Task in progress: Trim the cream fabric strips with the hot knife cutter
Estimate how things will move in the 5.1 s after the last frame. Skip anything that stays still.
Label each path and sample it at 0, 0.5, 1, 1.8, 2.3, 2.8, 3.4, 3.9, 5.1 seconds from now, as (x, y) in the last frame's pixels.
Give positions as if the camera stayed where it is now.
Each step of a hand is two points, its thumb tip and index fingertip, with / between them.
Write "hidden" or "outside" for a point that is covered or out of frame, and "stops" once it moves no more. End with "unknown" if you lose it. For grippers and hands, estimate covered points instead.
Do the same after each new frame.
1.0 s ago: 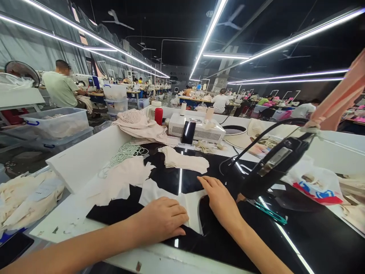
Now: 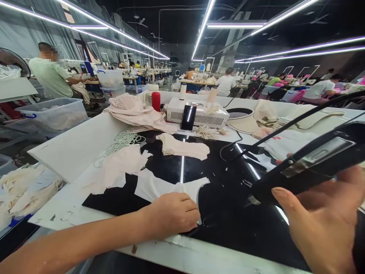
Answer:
black hot knife cutter: (311, 167) hidden hidden hidden (237, 177) (231, 183) (237, 179) (266, 177) hidden
left hand: (198, 223)/(191, 221) (204, 219)/(201, 224) (206, 221)/(203, 226) (205, 216)/(205, 219) (205, 219)/(207, 226) (207, 219)/(204, 224) (206, 224)/(202, 224) (204, 223)/(206, 223) (201, 223)/(204, 220)
right hand: (264, 178)/(309, 155) (269, 181)/(273, 164) (257, 196)/(259, 176) (255, 195)/(255, 177) (251, 193)/(255, 175) (251, 194)/(256, 176) (252, 194)/(256, 177) (251, 196)/(256, 176) (249, 189)/(254, 174)

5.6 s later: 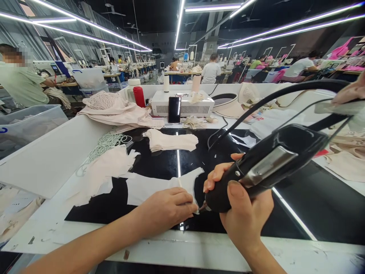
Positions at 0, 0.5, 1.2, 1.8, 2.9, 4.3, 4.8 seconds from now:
cream fabric piece: (162, 186) (161, 185) (159, 202) (156, 199) (156, 199) stops
black hot knife cutter: (266, 167) (262, 168) (281, 150) (278, 159) (283, 158) (293, 164) (283, 164)
left hand: (194, 213)/(197, 211) (193, 212)/(196, 207) (191, 228)/(193, 227) (206, 215)/(211, 209) (205, 215)/(211, 206) (189, 209)/(197, 213) (190, 209)/(196, 216)
right hand: (226, 175)/(234, 159) (222, 177)/(230, 162) (242, 156)/(252, 148) (241, 164)/(252, 152) (242, 162)/(252, 150) (246, 171)/(258, 157) (245, 168)/(261, 155)

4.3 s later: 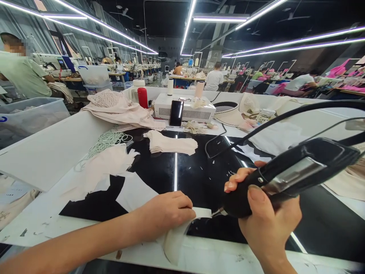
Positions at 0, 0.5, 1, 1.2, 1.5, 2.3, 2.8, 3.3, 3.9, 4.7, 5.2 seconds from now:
black hot knife cutter: (288, 175) (279, 174) (272, 177) (272, 178) (270, 176) (270, 174) (272, 177) (276, 181) (280, 183) (286, 194) (287, 197)
left hand: (184, 212)/(192, 217) (185, 213)/(191, 220) (187, 213)/(190, 224) (188, 214)/(196, 221) (189, 214)/(196, 221) (190, 215)/(196, 221) (186, 213)/(192, 221) (186, 214)/(193, 222) (166, 214)/(186, 211) (169, 212)/(184, 213) (191, 243)/(191, 213)
right hand: (243, 178)/(255, 166) (242, 175)/(259, 164) (241, 175)/(257, 163) (241, 176)/(258, 164) (241, 173)/(255, 161) (237, 174)/(252, 161) (239, 179)/(249, 165) (239, 180)/(252, 167) (240, 183)/(255, 171) (240, 192)/(255, 179) (236, 194)/(253, 181)

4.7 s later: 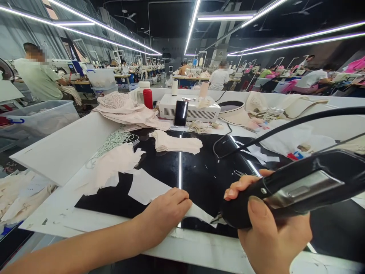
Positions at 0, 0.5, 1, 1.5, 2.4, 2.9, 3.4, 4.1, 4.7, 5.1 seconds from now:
cream fabric piece: (163, 194) (164, 195) (165, 195) (166, 195) (166, 194) (167, 194) (167, 194) (175, 195) (174, 205) (176, 203)
black hot knife cutter: (291, 189) (292, 192) (278, 172) (260, 166) (251, 166) (242, 157) (238, 155) (279, 167) (293, 183) (290, 183)
left hand: (175, 209)/(190, 210) (197, 240)/(197, 211) (203, 255)/(202, 213) (205, 261)/(202, 215) (199, 259)/(196, 214) (199, 259)/(198, 216) (198, 262)/(198, 215) (175, 205)/(177, 205) (187, 205)/(181, 211) (206, 226)/(203, 229)
right hand: (245, 187)/(261, 176) (241, 189)/(258, 177) (241, 173)/(253, 163) (226, 167)/(237, 158) (218, 167)/(234, 158) (212, 160)/(226, 152) (209, 158)/(222, 151) (241, 171)/(253, 158) (251, 185)/(257, 170) (248, 187)/(256, 171)

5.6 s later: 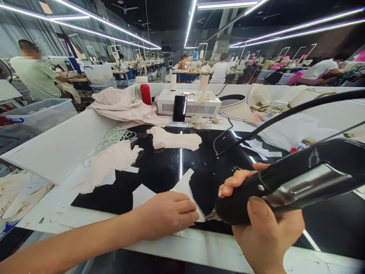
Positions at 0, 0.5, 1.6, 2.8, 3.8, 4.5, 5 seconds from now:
cream fabric piece: (171, 198) (170, 198) (170, 198) (171, 201) (173, 208) (171, 216) (172, 213)
black hot knife cutter: (288, 183) (286, 185) (275, 174) (264, 165) (255, 153) (249, 155) (249, 155)
left hand: (198, 219)/(198, 218) (196, 220)/(198, 219) (191, 220)/(198, 219) (189, 226)/(190, 210) (188, 226)/(192, 211) (187, 207)/(180, 200) (181, 205)/(180, 198)
right hand: (244, 187)/(255, 170) (241, 185)/(255, 170) (232, 175)/(246, 160) (219, 169)/(234, 157) (211, 158)/(227, 147) (207, 158)/(224, 149) (207, 158)/(225, 148)

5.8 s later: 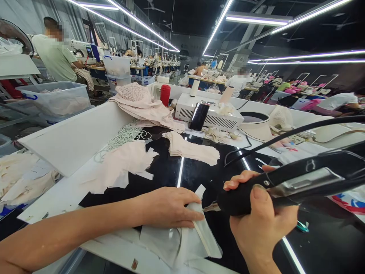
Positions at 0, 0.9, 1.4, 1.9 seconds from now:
cream fabric piece: (182, 233) (180, 230) (177, 232) (176, 226)
black hot knife cutter: (291, 183) (270, 169) (281, 167) (289, 168)
left hand: (196, 227)/(201, 219) (191, 224)/(199, 215) (200, 223)/(203, 216) (195, 206)/(192, 213)
right hand: (247, 178)/(264, 170) (239, 169)/(252, 163) (296, 185)/(256, 166) (267, 213)/(255, 198)

